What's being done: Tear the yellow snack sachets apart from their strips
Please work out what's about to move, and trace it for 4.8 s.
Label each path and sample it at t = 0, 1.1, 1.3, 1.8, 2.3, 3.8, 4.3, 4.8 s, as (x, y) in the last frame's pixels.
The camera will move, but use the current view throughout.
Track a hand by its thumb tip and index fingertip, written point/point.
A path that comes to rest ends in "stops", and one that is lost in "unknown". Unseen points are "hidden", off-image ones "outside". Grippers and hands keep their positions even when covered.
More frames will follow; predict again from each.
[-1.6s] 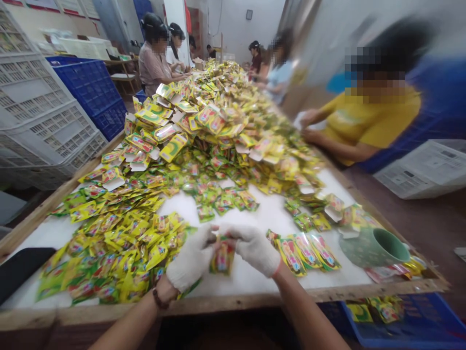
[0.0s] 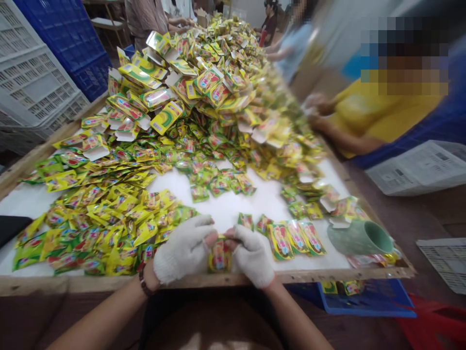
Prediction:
small yellow snack carton: (221, 255) (280, 241) stops
small yellow snack carton: hidden hidden hidden hidden hidden (177, 150) (197, 206) (197, 208)
small green sachet: (246, 222) (229, 228) (225, 227) (203, 217) (205, 216) (213, 206) (217, 206) (219, 204)
yellow snack sachet: hidden hidden (168, 204) (164, 200) (198, 220) (209, 205) (213, 207) (215, 205)
left hand: (213, 231)/(217, 234) (172, 223)/(175, 222) (166, 227)/(174, 226) (168, 213)/(170, 216) (202, 215)/(196, 221) (181, 165)/(174, 152) (193, 212)/(200, 198) (192, 213)/(193, 204)
right hand: (233, 238)/(228, 235) (235, 228)/(224, 224) (227, 226)/(224, 229) (204, 211)/(203, 211) (207, 208)/(210, 207) (212, 197)/(213, 196) (218, 201)/(218, 199) (217, 200)/(220, 196)

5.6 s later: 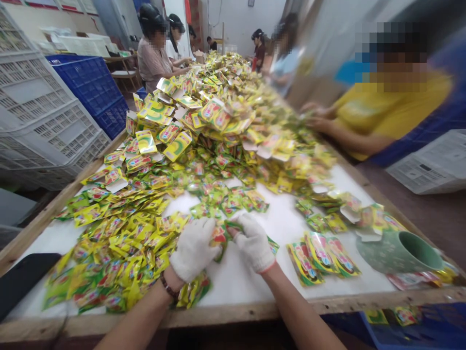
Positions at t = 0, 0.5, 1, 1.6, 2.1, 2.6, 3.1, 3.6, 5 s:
small yellow snack carton: (218, 236) (222, 235) (229, 262) (232, 282) (234, 283) (235, 283) (285, 264) stops
small green sachet: (219, 253) (219, 253) (219, 253) (219, 253) (219, 253) (219, 253) (223, 253) (220, 245) (222, 227)
left hand: (214, 240)/(216, 229) (217, 238)/(219, 224) (225, 249)/(225, 234) (228, 261)/(221, 255) (226, 256)/(226, 265) (221, 260)/(223, 266) (216, 242)/(222, 238) (188, 227)/(187, 227) (190, 177)/(188, 171)
right hand: (231, 229)/(227, 226) (233, 230)/(226, 227) (236, 244)/(230, 242) (240, 257)/(235, 245) (235, 258)/(234, 264) (242, 260)/(239, 266) (232, 249)/(225, 243) (226, 239)/(225, 242) (220, 228)/(217, 221)

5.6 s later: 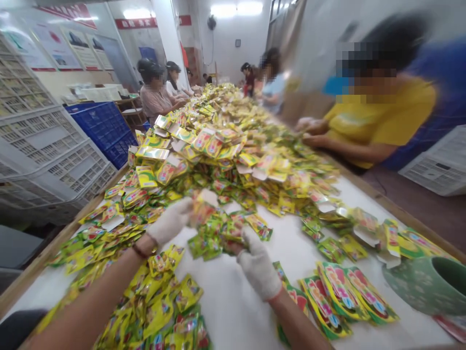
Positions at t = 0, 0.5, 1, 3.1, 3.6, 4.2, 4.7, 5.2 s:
small yellow snack carton: (202, 209) (211, 265) (216, 268) hidden hidden outside (237, 344) (288, 333)
small green sachet: (233, 238) (231, 256) (234, 262) hidden hidden hidden hidden hidden
left hand: (196, 210)/(198, 209) (210, 269)/(209, 252) (216, 276)/(217, 256) unknown
right hand: (231, 246)/(229, 239) (228, 247)/(230, 244) (232, 258)/(228, 254) (374, 286)/(349, 254) unknown

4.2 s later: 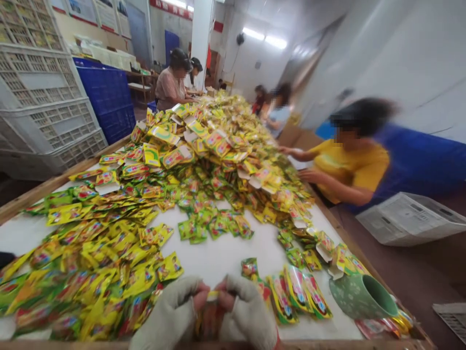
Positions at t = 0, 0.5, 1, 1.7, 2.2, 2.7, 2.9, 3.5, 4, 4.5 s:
small yellow snack carton: (210, 316) (210, 312) (255, 308) stops
small yellow snack carton: hidden hidden hidden hidden hidden (164, 179) (195, 232) (210, 244) (210, 244) (206, 236)
small yellow snack carton: hidden hidden hidden hidden hidden hidden (168, 203) (176, 218) stops
yellow snack sachet: hidden hidden hidden (211, 247) (214, 244) (220, 237) (226, 233) (230, 236) (220, 243) hidden
left hand: (207, 288)/(205, 298) (203, 293)/(211, 295) (187, 226)/(187, 224) (211, 239)/(212, 240) (179, 202)/(180, 198) (159, 193)/(155, 182) (187, 238)/(188, 220) (201, 253)/(202, 238) (200, 253)/(202, 237) (194, 246)/(196, 230)
right hand: (217, 292)/(215, 295) (219, 294)/(213, 292) (253, 222)/(254, 227) (218, 242)/(217, 245) (211, 238)/(211, 234) (215, 231)/(214, 230) (224, 226)/(224, 236) (228, 228)/(228, 234) (223, 240)/(225, 245) (220, 238)/(215, 237)

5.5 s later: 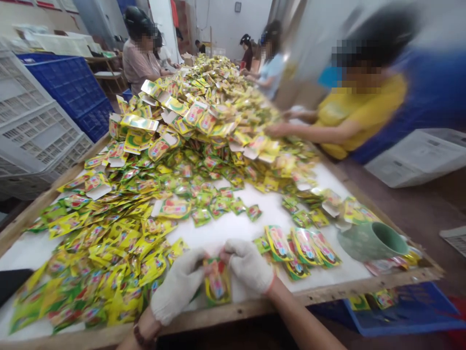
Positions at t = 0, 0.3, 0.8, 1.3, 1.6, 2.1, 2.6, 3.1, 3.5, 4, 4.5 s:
small yellow snack carton: (216, 281) (216, 282) (213, 284) (217, 282) (268, 268) stops
small yellow snack carton: (173, 207) (173, 207) (173, 207) (173, 207) (173, 207) (173, 207) (173, 207) (173, 207) (179, 200) (186, 206) (202, 227)
yellow snack sachet: hidden hidden hidden hidden (181, 250) (200, 228) (205, 222) (208, 221) (224, 213) (225, 212) (220, 221)
small green sachet: (254, 212) (254, 212) (254, 212) (254, 212) (254, 212) (224, 229) (213, 221) (214, 221) (226, 211) (227, 211) (223, 220)
right hand: (223, 252)/(222, 258) (224, 259)/(221, 257) (222, 260)/(219, 267) (236, 258)/(228, 259) (264, 231)/(257, 230) (223, 229)/(220, 229) (211, 221)/(215, 220) (212, 214)/(213, 214) (222, 209)/(222, 211) (223, 206)/(222, 207) (222, 215)/(220, 217)

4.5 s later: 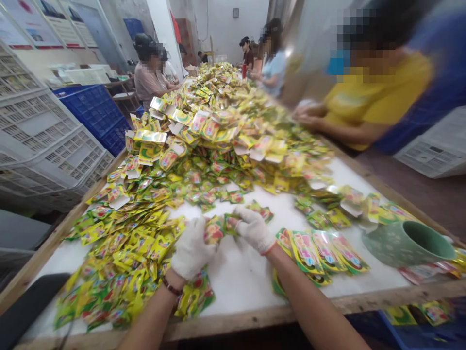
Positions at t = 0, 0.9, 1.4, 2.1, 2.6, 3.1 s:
small yellow snack carton: (213, 231) (213, 232) (217, 233) (232, 285) (234, 288) (235, 293)
left hand: (213, 237)/(209, 223) (213, 239)/(211, 223) (219, 236)/(216, 223) (229, 268)/(224, 257) (226, 262)/(225, 268) (223, 291)/(231, 278)
right hand: (230, 219)/(228, 221) (230, 222)/(231, 219) (222, 235)/(223, 242) (237, 261)/(238, 260) (236, 262)/(233, 265) (240, 287)/(228, 281)

